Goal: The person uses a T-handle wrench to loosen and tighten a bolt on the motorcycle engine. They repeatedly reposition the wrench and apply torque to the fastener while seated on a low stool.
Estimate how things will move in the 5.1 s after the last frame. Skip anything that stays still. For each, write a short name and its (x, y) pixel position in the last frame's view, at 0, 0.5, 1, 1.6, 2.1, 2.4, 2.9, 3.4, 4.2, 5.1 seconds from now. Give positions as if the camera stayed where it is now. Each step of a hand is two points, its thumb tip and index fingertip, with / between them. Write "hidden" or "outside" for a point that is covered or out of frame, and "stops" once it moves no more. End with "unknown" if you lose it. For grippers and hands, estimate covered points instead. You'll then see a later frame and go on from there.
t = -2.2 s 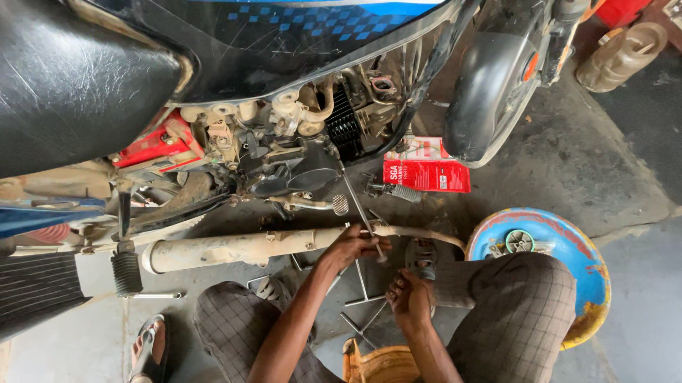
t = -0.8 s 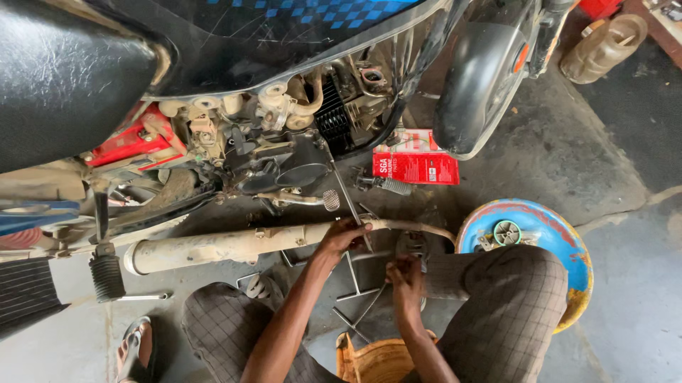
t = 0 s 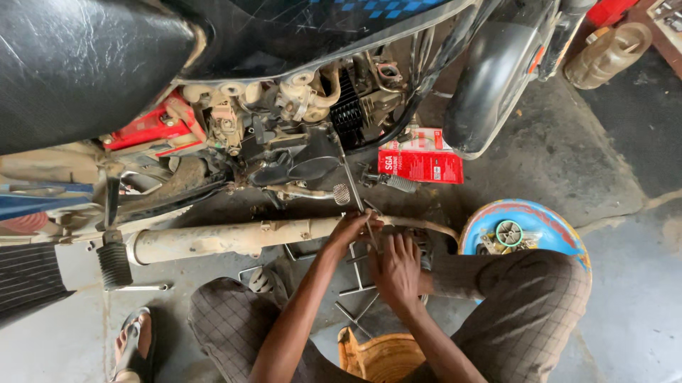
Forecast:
left hand: (370, 209)/(378, 217) (366, 207)/(368, 204) (370, 199)/(374, 196) (362, 206)/(372, 196) (359, 203)/(358, 203) (362, 195)/(363, 198) (359, 192)/(364, 193) (361, 197)/(360, 198) (359, 192)/(361, 194) (360, 186)/(363, 186)
right hand: (374, 253)/(385, 248) (362, 234)/(364, 232) (374, 237)/(381, 237) (374, 235)/(385, 230) (365, 233)/(356, 234) (366, 230)/(363, 232) (365, 228)/(364, 233) (362, 227)/(362, 234) (363, 223)/(361, 225) (360, 245)/(369, 236)

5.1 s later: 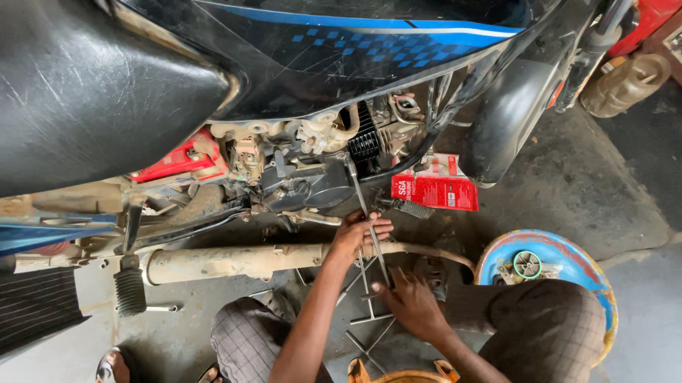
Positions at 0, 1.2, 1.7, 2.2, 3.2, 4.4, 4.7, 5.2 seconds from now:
long steel T-handle socket wrench: (369, 221) (290, 248) (290, 244) (287, 251) stops
left hand: (375, 214)/(379, 214) (291, 246)/(299, 242) (289, 246)/(299, 238) (288, 262)/(301, 248) (292, 257)/(295, 256) (291, 254)/(294, 245) (295, 253)/(292, 253) (290, 261)/(293, 248)
right hand: (376, 277)/(384, 267) (303, 308)/(303, 302) (307, 306)/(303, 301) (296, 305)/(296, 303) (289, 293)/(288, 297) stops

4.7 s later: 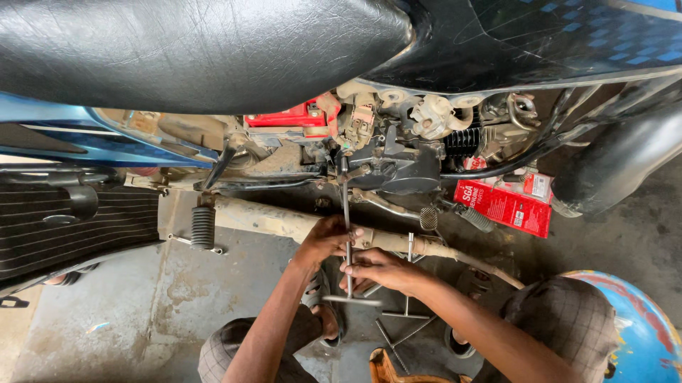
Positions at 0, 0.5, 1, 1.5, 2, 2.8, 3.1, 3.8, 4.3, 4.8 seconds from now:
left hand: (357, 233)/(352, 231) (355, 241)/(358, 228) (353, 232)/(350, 230) (357, 229)/(358, 228) (356, 223)/(357, 223) (350, 213)/(352, 214) (354, 219)/(353, 221) (354, 219)/(354, 219) (349, 216)/(344, 211) (348, 211)/(345, 206)
right hand: (348, 269)/(342, 271) (350, 267)/(344, 270) (352, 266)/(346, 268) (335, 311)/(347, 272) (352, 298)/(353, 278) (328, 301)/(352, 301) (331, 310)/(350, 303) (338, 295)/(355, 287) (331, 289)/(335, 284) (345, 256)/(343, 272)

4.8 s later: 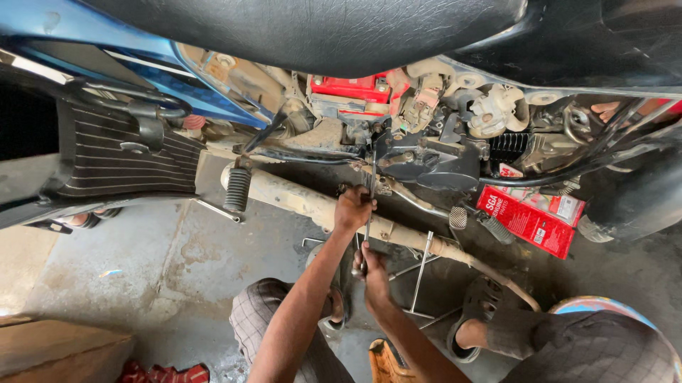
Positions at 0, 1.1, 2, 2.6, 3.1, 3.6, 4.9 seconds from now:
long steel T-handle socket wrench: (370, 206) (374, 205) (376, 207) (374, 211) (367, 223) (375, 219) (368, 215)
left hand: (374, 199)/(371, 194) (375, 195)/(380, 191) (374, 200)/(380, 186) (378, 205)/(380, 199) (367, 231)/(371, 238) (375, 228)/(375, 234) (374, 218)/(368, 221)
right hand: (366, 242)/(361, 257) (352, 269)/(378, 241) (365, 258)/(376, 249) (363, 259)/(370, 249) (359, 274)/(364, 263) (365, 268)/(370, 259) (361, 241)/(354, 247)

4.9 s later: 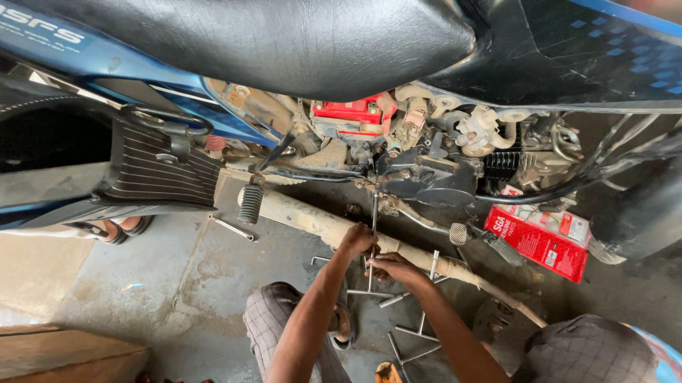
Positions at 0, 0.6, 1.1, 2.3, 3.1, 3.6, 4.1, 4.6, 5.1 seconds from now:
left hand: (381, 238)/(376, 241) (380, 242)/(367, 236) (379, 238)/(378, 240) (378, 262)/(381, 263) stops
right hand: (366, 258)/(360, 264) (360, 257)/(357, 265) (363, 255)/(358, 262) (365, 291)/(359, 291) (364, 294)/(350, 300) (359, 294)/(349, 304) (362, 296)/(358, 297) (349, 289)/(379, 285) (363, 286)/(356, 289)

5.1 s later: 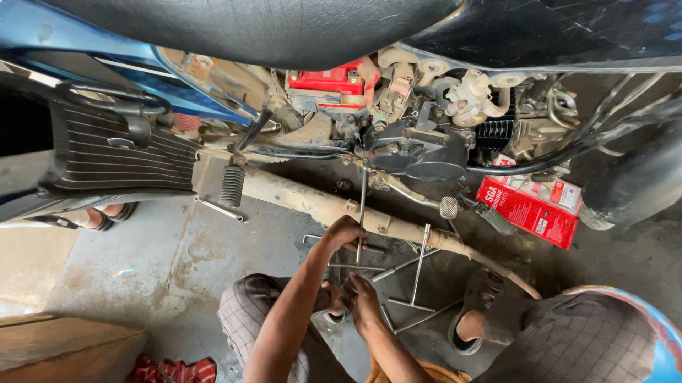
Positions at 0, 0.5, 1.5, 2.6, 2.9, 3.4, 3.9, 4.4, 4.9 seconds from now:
long steel T-handle socket wrench: (362, 213) (363, 213) (368, 209) (366, 209) (366, 210) (364, 210) (373, 228) (393, 224) (388, 225)
left hand: (368, 233)/(368, 237) (369, 232)/(369, 236) (375, 222)/(378, 230) (371, 221)/(370, 226) (364, 234)/(365, 229) (371, 204)/(361, 199) (372, 172)/(367, 158) (399, 170)/(396, 165) (396, 180)/(398, 176)
right hand: (354, 263)/(347, 266) (345, 257)/(363, 255) (341, 265)/(341, 260) (349, 253)/(365, 237) (352, 248)/(362, 231) (349, 247)/(362, 235) (362, 273)/(379, 256) (386, 260)/(397, 242) (378, 250)/(380, 234)

